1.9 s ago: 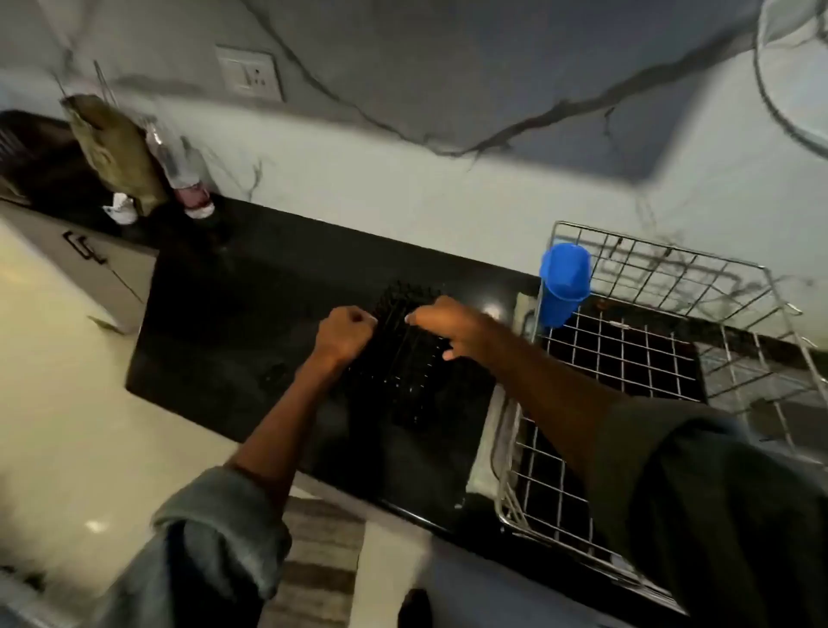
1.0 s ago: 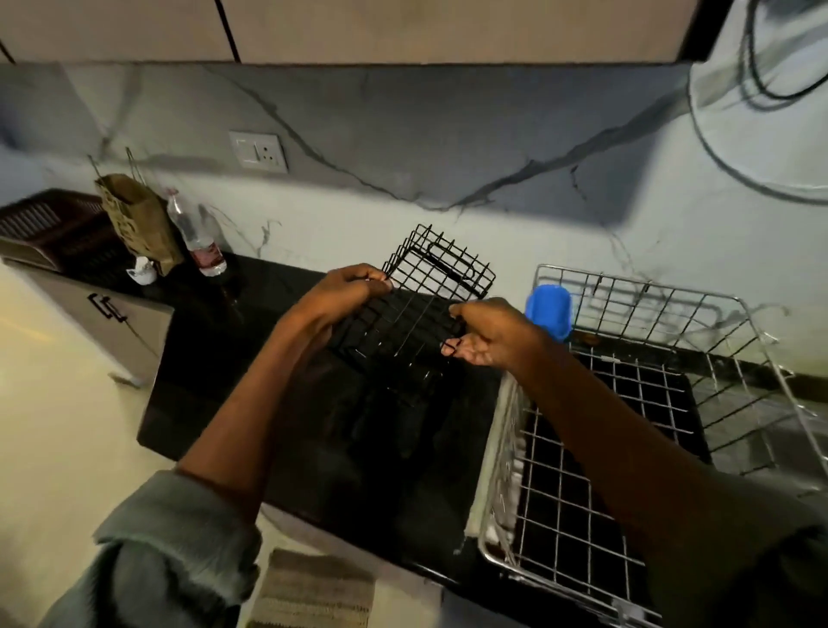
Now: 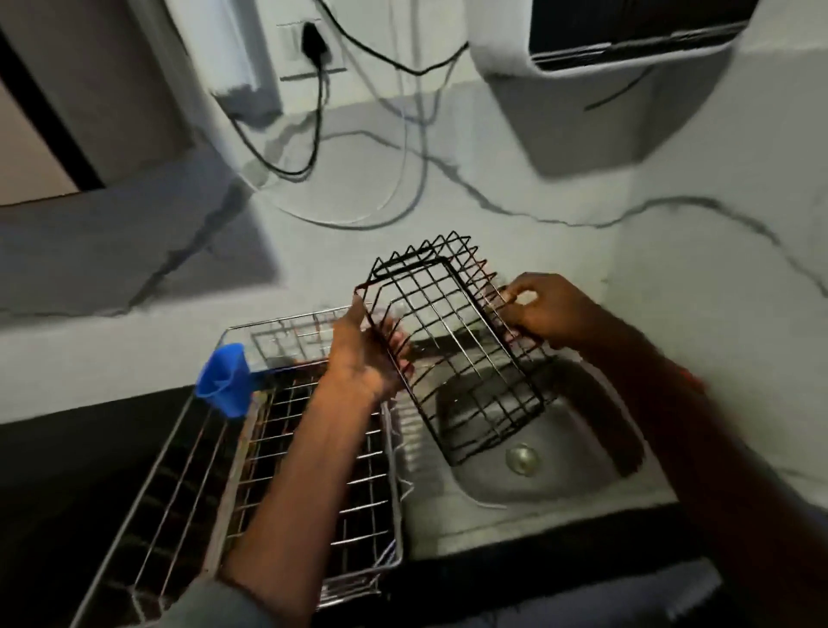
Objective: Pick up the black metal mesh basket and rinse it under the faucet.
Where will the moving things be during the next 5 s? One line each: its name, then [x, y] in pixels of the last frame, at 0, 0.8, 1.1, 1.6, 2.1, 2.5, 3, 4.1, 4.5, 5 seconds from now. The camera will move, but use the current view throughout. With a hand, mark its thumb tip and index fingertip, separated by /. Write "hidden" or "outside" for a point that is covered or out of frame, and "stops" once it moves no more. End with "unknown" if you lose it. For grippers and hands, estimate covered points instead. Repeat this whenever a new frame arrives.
black wire mesh basket: [453, 347] [519, 351] [540, 371] [543, 371] [537, 381] [529, 392] [542, 395] [504, 392] [518, 377] [535, 357]
left hand: [360, 296]/[386, 325] [451, 359]/[478, 366] [459, 364]/[474, 379] [477, 380]/[491, 382] [483, 359]/[497, 356] [510, 344]/[528, 360] [501, 351]/[539, 366] [463, 361]/[486, 370] [484, 336]/[494, 349] [528, 303]/[528, 324]
right hand: [504, 314]/[504, 309] [575, 336]/[568, 346] [580, 349]/[574, 333] [589, 353]/[586, 344] [579, 373]/[570, 379] [593, 372]/[585, 364] [648, 357]/[639, 356] [500, 354]/[478, 336] [524, 333]/[512, 339] [545, 357]/[540, 326]

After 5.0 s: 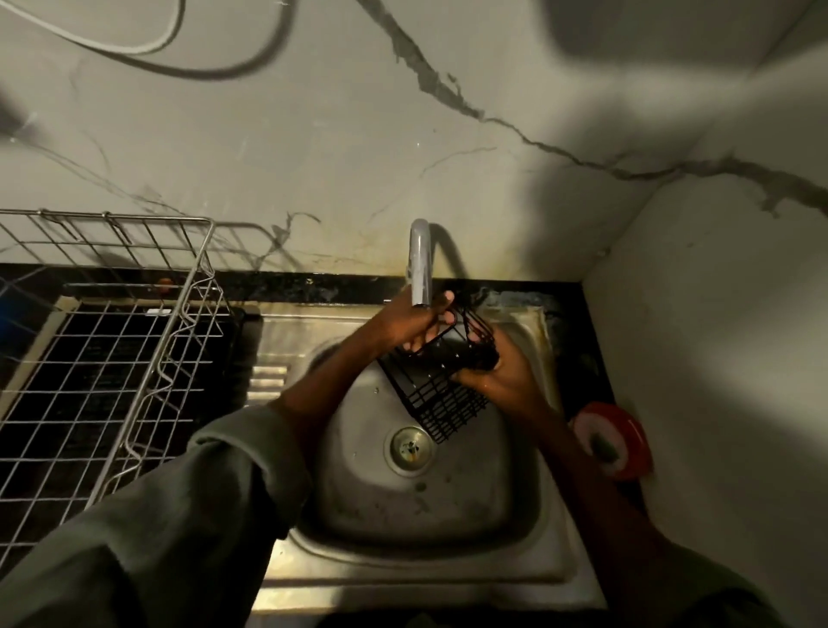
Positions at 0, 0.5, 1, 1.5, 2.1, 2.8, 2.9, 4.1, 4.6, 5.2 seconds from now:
black wire mesh basket: [437, 375] [450, 367] [437, 365] [429, 379] [430, 381] [389, 377] [384, 385] [412, 370] [446, 388] [425, 405]
left hand: [456, 291]/[446, 321] [398, 349]/[408, 352] [339, 370]/[375, 378] [336, 336]/[362, 341] [418, 361]/[391, 318] [342, 382]/[324, 330] [332, 393]/[310, 346] [409, 383]/[391, 359] [396, 398]/[387, 365] [350, 370]/[379, 404]
right hand: [452, 378]/[466, 325] [492, 367]/[492, 372] [481, 380]/[490, 364] [464, 390]/[473, 358] [419, 360]/[446, 329] [464, 385]/[472, 379] [455, 387]/[466, 378] [439, 355]/[431, 325] [474, 344]/[479, 322] [498, 328]/[490, 343]

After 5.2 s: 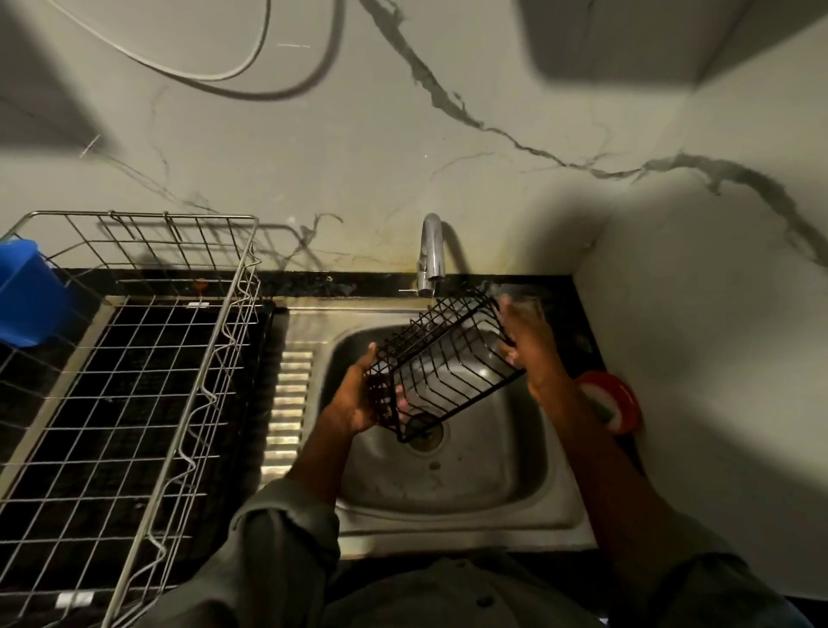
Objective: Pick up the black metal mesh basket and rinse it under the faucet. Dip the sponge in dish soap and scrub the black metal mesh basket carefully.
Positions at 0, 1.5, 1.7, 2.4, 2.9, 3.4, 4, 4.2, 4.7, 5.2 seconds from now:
black wire mesh basket: [442, 368] [469, 375] [461, 380] [476, 376] [511, 408] [495, 405] [482, 426] [481, 423] [491, 437] [489, 389]
small green sponge: [601, 410] [601, 410] [601, 410] hidden hidden hidden [487, 348] [474, 359] [470, 366] [469, 397]
left hand: [374, 345]/[400, 376] [372, 359]/[398, 391] [381, 365]/[402, 393] [401, 331]/[432, 344] [484, 356]/[504, 385] [475, 365]/[496, 390] [424, 343]/[476, 359] [428, 338]/[491, 355] [428, 333]/[492, 353] [416, 335]/[489, 348]
right hand: [503, 292]/[497, 307] [528, 364]/[528, 368] [532, 366]/[527, 380] [598, 391]/[586, 386] [592, 409]/[604, 389] [592, 393]/[605, 380] [494, 357]/[491, 339] [476, 358]/[481, 344] [467, 375]/[461, 361] [472, 410]/[464, 391]

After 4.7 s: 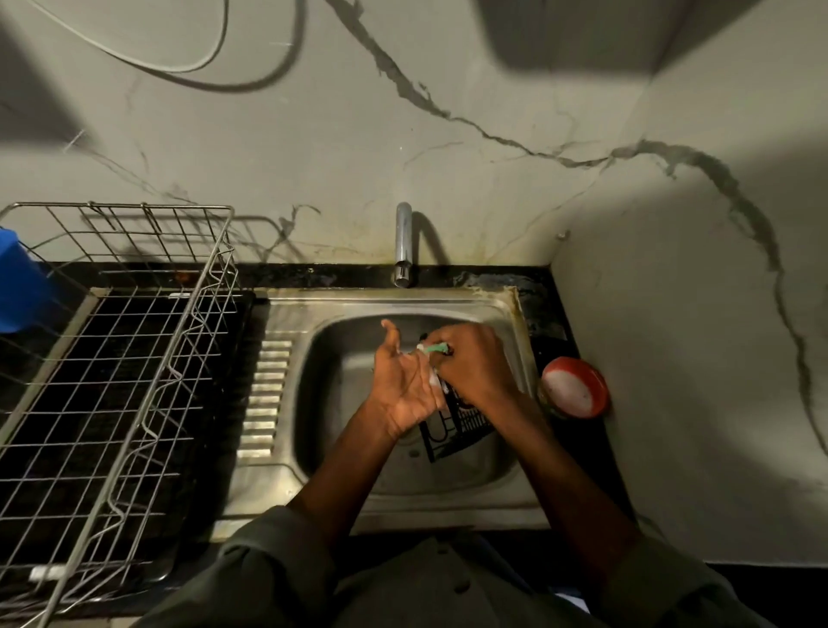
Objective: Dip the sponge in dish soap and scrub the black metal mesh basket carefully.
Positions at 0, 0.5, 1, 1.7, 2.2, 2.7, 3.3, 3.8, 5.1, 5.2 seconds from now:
black wire mesh basket: [455, 417] [455, 371] [474, 398] [449, 387] [434, 403] [442, 385] [431, 379] [421, 376] stops
small green sponge: [436, 348] [433, 378] [498, 341] [451, 344] [411, 339] [449, 324] [445, 350] [449, 372] [403, 323] [401, 344]
left hand: [395, 316]/[458, 336] [383, 318]/[457, 332] [426, 330]/[482, 359] [417, 328]/[463, 341] [408, 333]/[450, 346] [396, 324]/[454, 341] [373, 314]/[442, 334] [367, 313]/[436, 332] [397, 313]/[439, 323] [385, 315]/[437, 327]
right hand: [432, 356]/[427, 343] [435, 390]/[427, 371] [497, 346]/[495, 331] [464, 339]/[461, 338] [416, 345]/[408, 331] [454, 334]/[446, 322] [456, 365]/[443, 353] [457, 382]/[444, 369] [404, 327]/[399, 315] [407, 354]/[398, 340]

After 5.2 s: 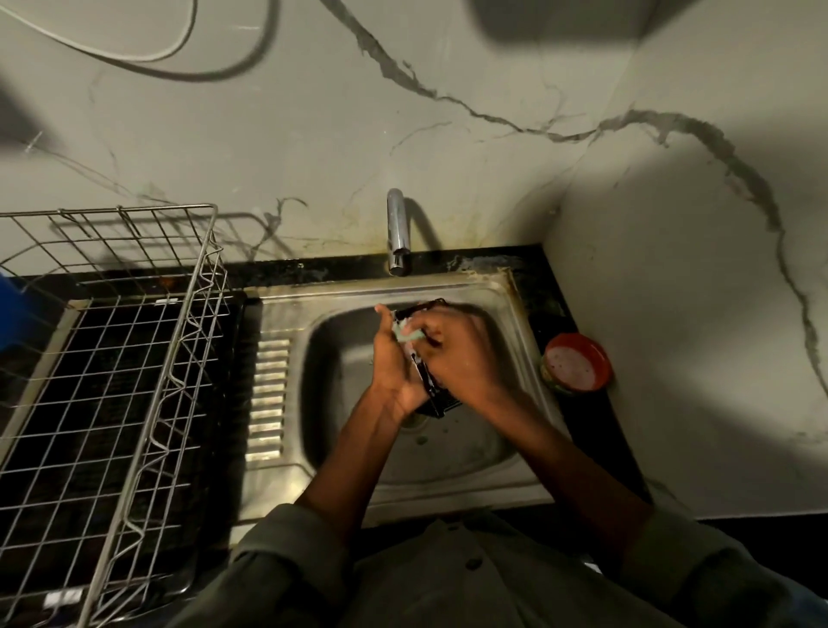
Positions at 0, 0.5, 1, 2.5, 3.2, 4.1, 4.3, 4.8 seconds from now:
black wire mesh basket: [430, 365] [430, 362] [425, 363] [410, 357] [420, 364] [386, 357] [382, 358] [377, 359]
small green sponge: [409, 333] [424, 300] [434, 299] [424, 321] [418, 308] [385, 361] [428, 367] [383, 368]
left hand: [387, 305]/[441, 313] [388, 305]/[444, 310] [382, 308]/[444, 317] [363, 308]/[428, 314] [374, 313]/[437, 321] [350, 308]/[401, 312] [316, 316]/[373, 313] [334, 303]/[383, 313]
right hand: [415, 343]/[405, 329] [421, 304]/[414, 289] [431, 300]/[429, 287] [425, 316]/[419, 308] [415, 302]/[414, 289] [391, 366]/[377, 355] [438, 372]/[426, 360] [383, 363]/[376, 350]

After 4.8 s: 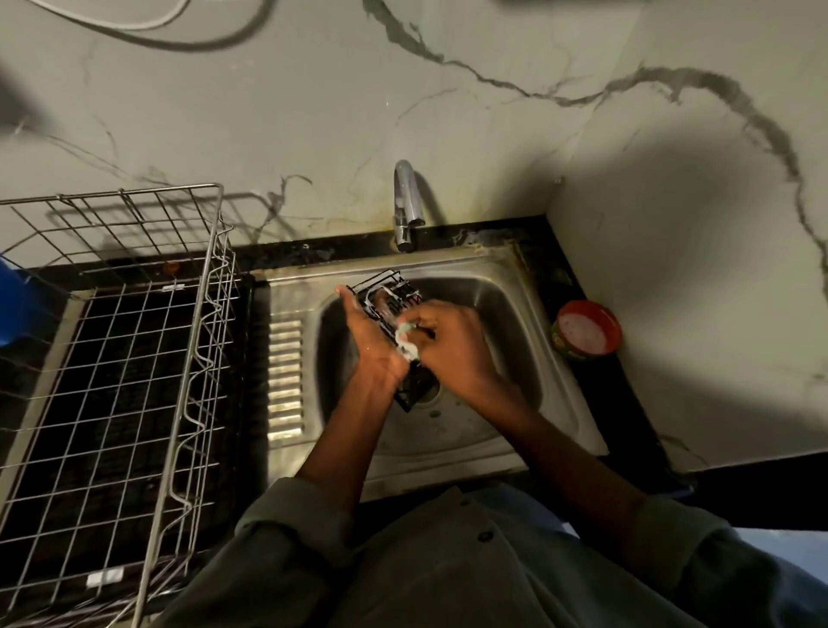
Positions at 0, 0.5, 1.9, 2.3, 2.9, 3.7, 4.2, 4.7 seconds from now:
black wire mesh basket: [396, 331] [415, 330] [413, 331] [409, 341] [439, 349] [403, 331] [414, 326] [434, 338]
small green sponge: [406, 338] [408, 316] [438, 335] [432, 349] [455, 309] [412, 350] [439, 323] [451, 272]
left hand: [351, 277]/[398, 286] [394, 285]/[440, 289] [374, 285]/[433, 290] [347, 299]/[404, 288] [387, 296]/[455, 306] [368, 293]/[411, 303] [373, 288]/[413, 286] [398, 293]/[428, 289]
right hand: [406, 333]/[398, 320] [410, 312]/[406, 298] [444, 344]/[433, 333] [441, 354]/[431, 349] [463, 312]/[460, 304] [421, 352]/[408, 343] [439, 327]/[431, 315] [460, 280]/[459, 262]

